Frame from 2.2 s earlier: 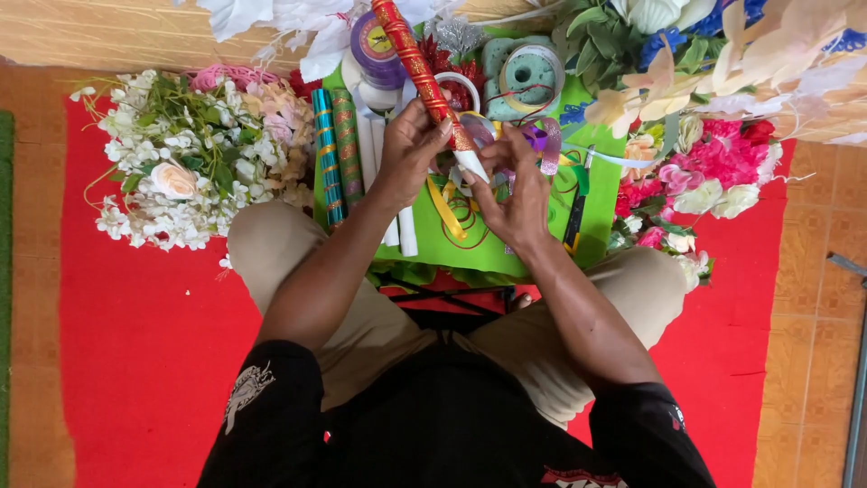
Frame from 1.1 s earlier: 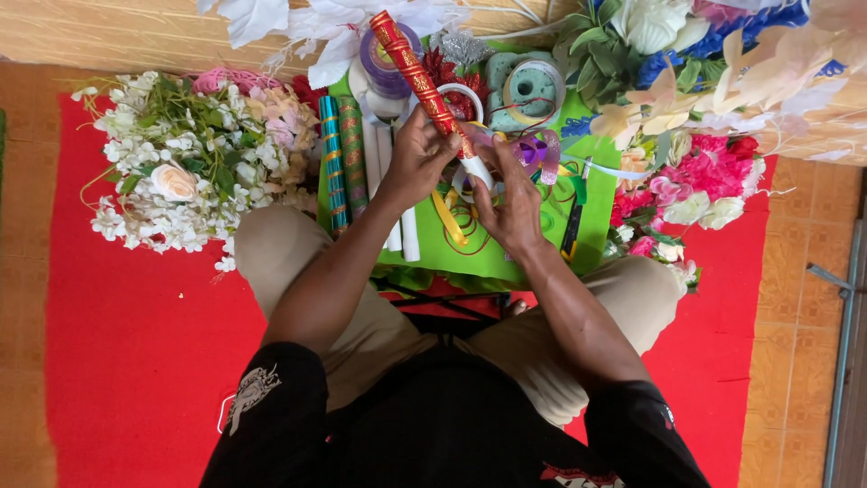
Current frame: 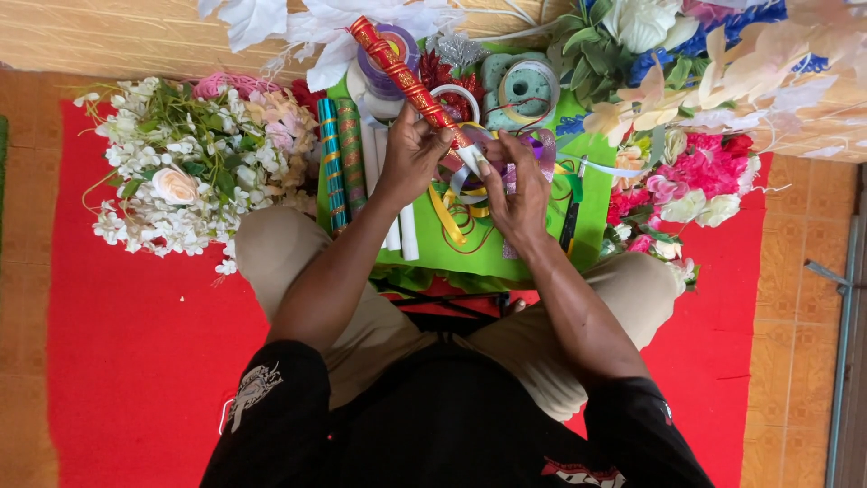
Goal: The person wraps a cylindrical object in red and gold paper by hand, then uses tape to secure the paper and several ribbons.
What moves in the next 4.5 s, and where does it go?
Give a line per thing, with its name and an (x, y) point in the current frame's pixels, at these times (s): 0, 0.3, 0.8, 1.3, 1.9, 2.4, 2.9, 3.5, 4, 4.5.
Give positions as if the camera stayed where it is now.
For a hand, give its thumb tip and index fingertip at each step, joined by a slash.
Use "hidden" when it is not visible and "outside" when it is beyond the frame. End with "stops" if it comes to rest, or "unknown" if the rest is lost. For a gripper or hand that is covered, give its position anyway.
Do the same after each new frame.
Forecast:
tube wrapped in red and gold paper: (419, 98) (404, 96) (402, 104) (402, 107) (405, 101) (412, 94) (410, 109) (420, 186) (459, 241) (460, 180)
left hand: (453, 132)/(438, 92) (439, 119)/(420, 84) (434, 118)/(418, 89) (438, 123)/(416, 96) (440, 122)/(417, 92) (466, 142)/(428, 89) (458, 142)/(436, 95) (459, 145)/(479, 155) (488, 182)/(487, 177) (444, 127)/(433, 113)
right hand: (488, 165)/(502, 135) (490, 165)/(502, 132) (449, 196)/(448, 171) (485, 175)/(478, 141) (477, 166)/(492, 124) (473, 166)/(486, 134) (483, 160)/(501, 126) (511, 147)/(509, 116) (505, 160)/(490, 136) (478, 175)/(475, 137)

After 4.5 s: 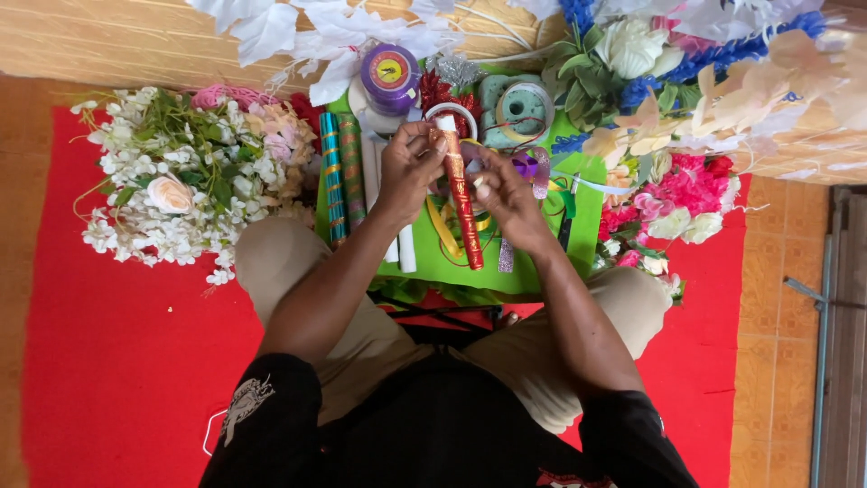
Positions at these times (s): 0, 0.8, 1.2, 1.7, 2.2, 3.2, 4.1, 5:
tube wrapped in red and gold paper: (461, 192) (459, 187) (457, 183) (454, 176) (458, 181) (435, 170) (446, 174) (435, 174)
tangled bunch of colorful ribbons: (488, 183) (488, 183) (488, 183) (488, 183) (488, 183) (488, 183) (512, 183) (506, 179)
left hand: (446, 141)/(435, 127) (430, 135)/(437, 124) (431, 128)/(430, 120) (426, 123)/(427, 112) (431, 129)/(429, 112) (442, 142)/(440, 124) (448, 147)/(446, 129) (447, 149)/(443, 128)
right hand: (479, 188)/(476, 151) (469, 204)/(459, 164) (473, 195)/(456, 165) (470, 196)/(464, 164) (478, 192)/(459, 167) (545, 165)/(537, 145) (529, 202)/(526, 194) (477, 211)/(468, 179)

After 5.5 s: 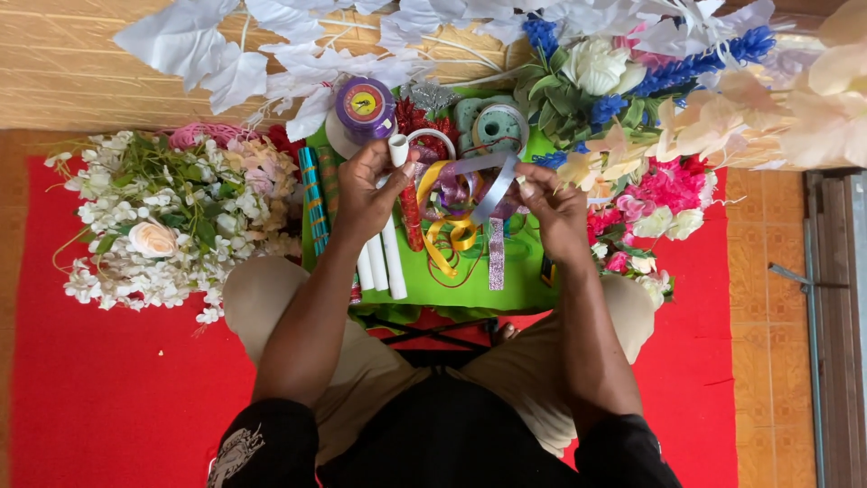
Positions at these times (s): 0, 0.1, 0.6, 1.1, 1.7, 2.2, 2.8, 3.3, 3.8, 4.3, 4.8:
tube wrapped in red and gold paper: (408, 194) (408, 193) (412, 192) (408, 188) (415, 185) (419, 185) (414, 186) (413, 186) (412, 185) (392, 182) (452, 244)
tangled bunch of colorful ribbons: (470, 201) (469, 201) (466, 205) (464, 207) (471, 205) (476, 195) (464, 198) (490, 173) (466, 185) (467, 183) (479, 186)
left hand: (414, 168)/(410, 151) (417, 167)/(411, 150) (419, 166)/(412, 151) (417, 160)/(412, 142) (426, 159)/(419, 139) (426, 159)/(420, 143) (421, 158)/(414, 139) (422, 158)/(413, 139) (419, 155)/(412, 138) (388, 142)/(381, 129) (477, 209)/(476, 191)
right hand: (525, 187)/(520, 167) (513, 196)/(511, 180) (491, 199)/(487, 185) (487, 206)/(475, 187) (498, 165)/(506, 119) (479, 205)/(480, 193) (471, 200)/(466, 180) (539, 162)/(552, 125) (512, 188)/(505, 176) (497, 204)/(492, 187) (509, 191)/(503, 174)

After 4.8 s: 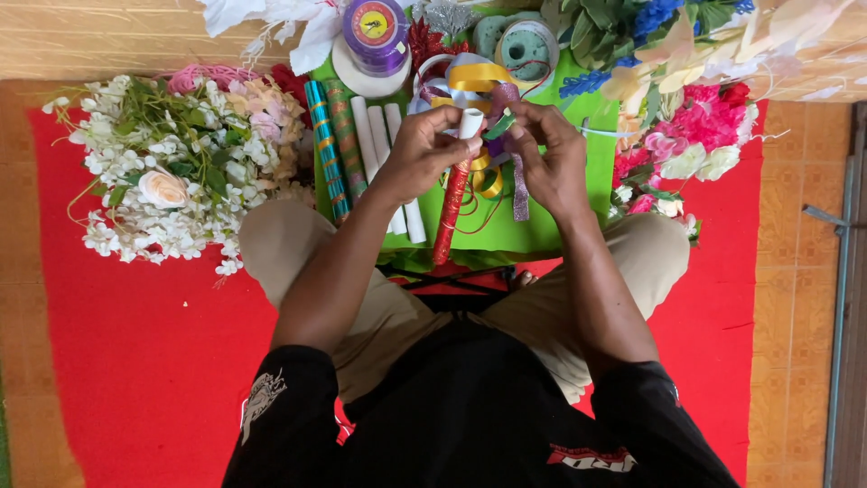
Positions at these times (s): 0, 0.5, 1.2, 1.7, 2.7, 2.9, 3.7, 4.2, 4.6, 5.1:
tube wrapped in red and gold paper: (455, 187) (451, 179) (415, 156) (415, 151) (417, 150) (414, 150) (439, 127) (437, 129) (447, 135) (447, 138)
tangled bunch of colorful ribbons: (484, 119) (487, 122) (480, 108) (479, 113) (468, 141) stops
left hand: (481, 147)/(481, 127) (477, 136)/(472, 120) (420, 93)/(415, 92) (419, 91)/(414, 78) (419, 90)/(414, 78) (415, 88)/(409, 76) (409, 86)/(406, 67) (402, 90)/(404, 64) (418, 98)/(416, 65) (410, 101)/(408, 61)
right hand: (517, 126)/(510, 106) (511, 136)/(506, 112) (483, 146)/(470, 120) (515, 123)/(510, 140) (475, 140)/(477, 133) (449, 183)/(452, 181) (456, 185)/(463, 136) (472, 180)/(460, 154) (482, 176)/(461, 155) (485, 178)/(460, 158)

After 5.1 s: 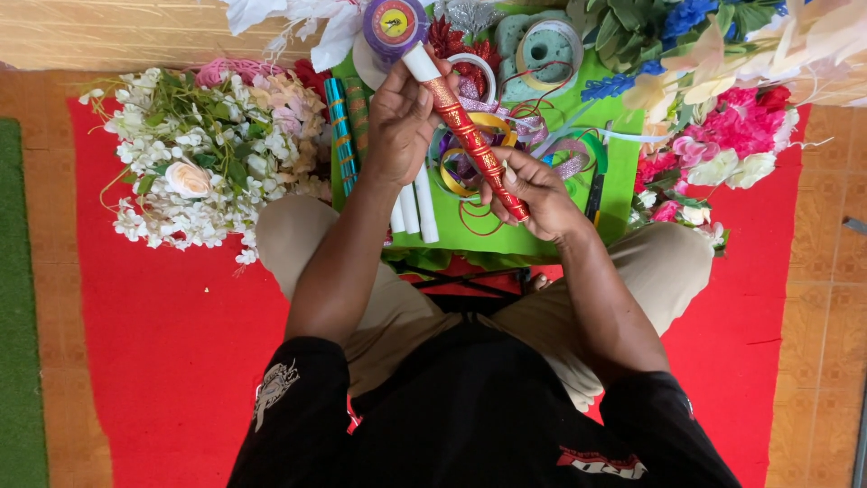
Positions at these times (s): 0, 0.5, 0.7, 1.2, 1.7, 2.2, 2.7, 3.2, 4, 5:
tube wrapped in red and gold paper: (467, 134) (446, 126) (413, 120) (412, 122) (414, 121) (418, 120) (454, 121) (462, 134) (466, 139) (400, 112)
tangled bunch of colorful ribbons: (493, 144) (493, 144) (493, 144) (482, 124) (484, 128) (488, 127) (496, 131) stops
left hand: (431, 96)/(430, 55) (409, 84)/(407, 43) (382, 74)/(380, 34) (386, 73)/(385, 36) (390, 73)/(389, 37) (392, 70)/(389, 35) (430, 83)/(424, 52) (431, 86)/(432, 56) (432, 91)/(437, 62) (366, 58)/(371, 31)
right hand: (504, 177)/(480, 155) (525, 151)/(493, 138) (534, 158)/(502, 158) (519, 123)/(491, 112) (520, 137)/(497, 130) (518, 139)/(507, 119) (477, 169)/(468, 150) (489, 167)/(463, 172) (497, 167)/(460, 172) (456, 196)/(450, 185)

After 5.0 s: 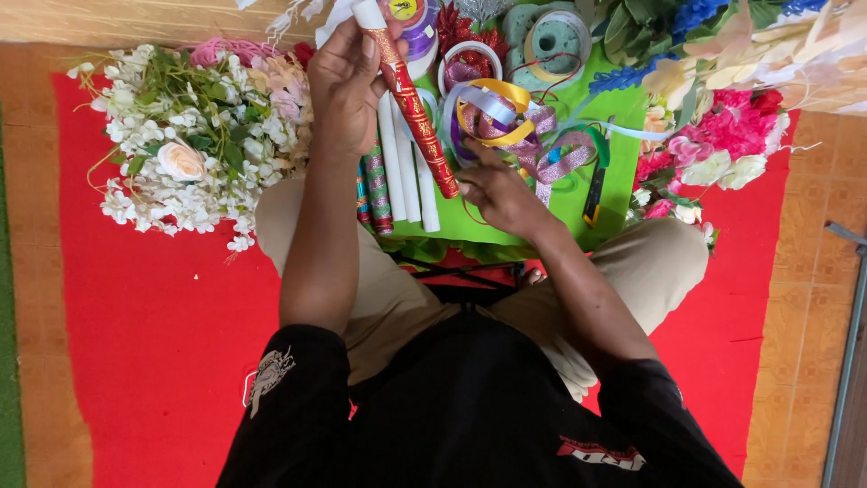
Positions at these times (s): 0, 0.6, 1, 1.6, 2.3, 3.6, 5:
tube wrapped in red and gold paper: (409, 102) (414, 101) (417, 102) (422, 109) (417, 110) (421, 114) (446, 112)
tangled bunch of colorful ribbons: (500, 125) (496, 124) (498, 124) (486, 129) (485, 141) (492, 150) (490, 151)
left hand: (377, 44)/(383, 17) (384, 46)/(387, 9) (390, 47)/(395, 13) (401, 50)/(408, 23) (393, 49)/(399, 15) (398, 54)/(403, 23) (408, 55)/(412, 42)
right hand: (459, 190)/(453, 179) (524, 115)/(508, 99) (517, 117)/(502, 101) (497, 124)/(490, 114) (529, 121)/(521, 108) (568, 114)/(554, 103) (530, 129)/(527, 153)

